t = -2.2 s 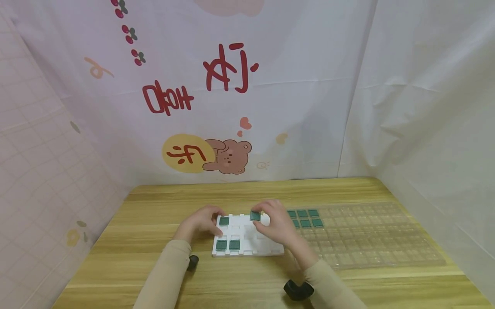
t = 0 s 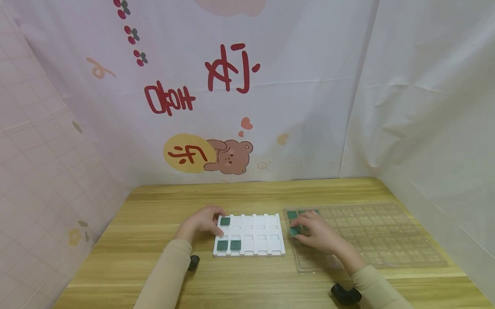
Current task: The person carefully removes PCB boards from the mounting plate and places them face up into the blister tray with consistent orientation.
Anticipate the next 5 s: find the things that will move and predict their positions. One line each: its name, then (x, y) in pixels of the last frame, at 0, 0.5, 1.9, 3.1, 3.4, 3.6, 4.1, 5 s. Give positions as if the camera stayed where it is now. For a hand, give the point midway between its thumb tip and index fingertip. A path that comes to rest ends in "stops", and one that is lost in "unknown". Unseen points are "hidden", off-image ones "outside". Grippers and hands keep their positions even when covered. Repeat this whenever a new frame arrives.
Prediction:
right hand: (295, 234) (298, 235) (298, 236) (291, 233) (285, 236) (280, 240) (263, 245) (240, 244)

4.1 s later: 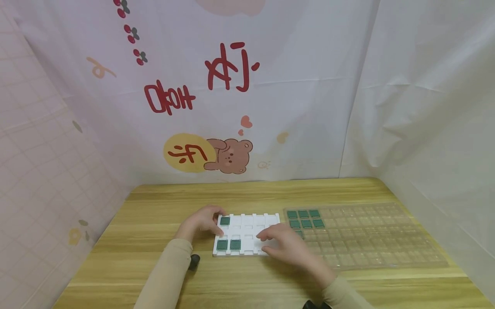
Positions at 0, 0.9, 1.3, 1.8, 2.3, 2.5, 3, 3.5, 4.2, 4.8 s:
right hand: (262, 245) (239, 244) (236, 246) (234, 246) (235, 247) (235, 247) (235, 247) (235, 247) stops

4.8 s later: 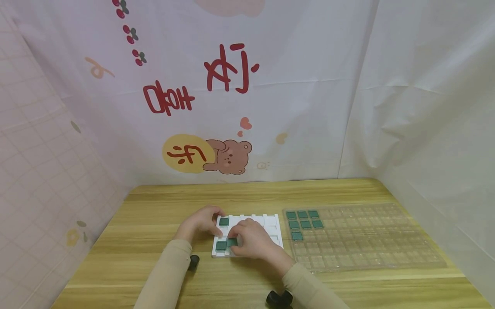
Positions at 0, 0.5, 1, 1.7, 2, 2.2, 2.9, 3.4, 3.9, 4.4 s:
small green square PCB: (233, 243) (236, 238) (245, 235) (281, 230) (291, 229) (296, 228) (309, 228) (313, 228) stops
right hand: (231, 245) (235, 239) (244, 237) (281, 233) (291, 231) (296, 231) (310, 230) (313, 231) stops

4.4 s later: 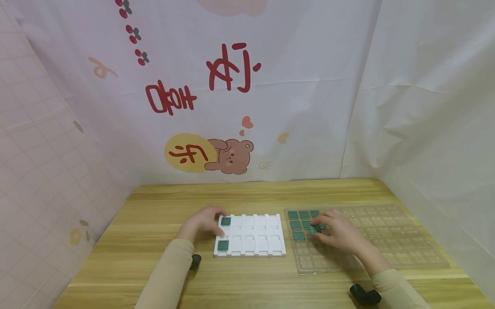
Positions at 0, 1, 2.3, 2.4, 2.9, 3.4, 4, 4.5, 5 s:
right hand: (316, 231) (312, 236) (301, 231) (299, 230) (282, 225) (265, 225) (249, 227) (236, 225) (229, 222)

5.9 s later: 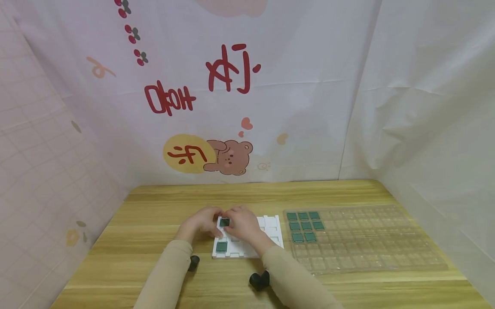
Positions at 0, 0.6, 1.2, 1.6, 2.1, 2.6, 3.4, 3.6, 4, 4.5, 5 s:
small green square PCB: (224, 222) (225, 222) (224, 222) (224, 222) (224, 222) (225, 222) (227, 221) (228, 222) (230, 222) (233, 221) (238, 224)
right hand: (224, 224) (223, 224) (223, 223) (223, 223) (223, 223) (223, 224) (226, 223) (227, 223) (228, 224) (231, 224) (237, 227)

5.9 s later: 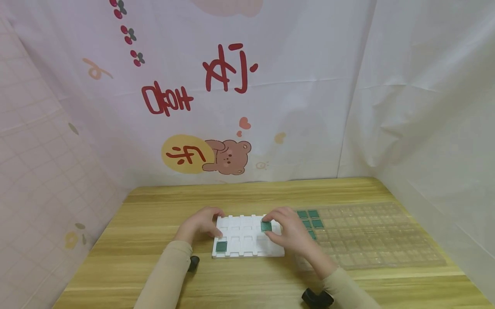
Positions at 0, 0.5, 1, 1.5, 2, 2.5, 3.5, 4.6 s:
small green square PCB: (266, 226) (281, 226) (296, 224) (311, 226) (319, 230) (322, 233) stops
right hand: (265, 229) (281, 229) (297, 227) (311, 228) (320, 233) (323, 235) (322, 235) (319, 232)

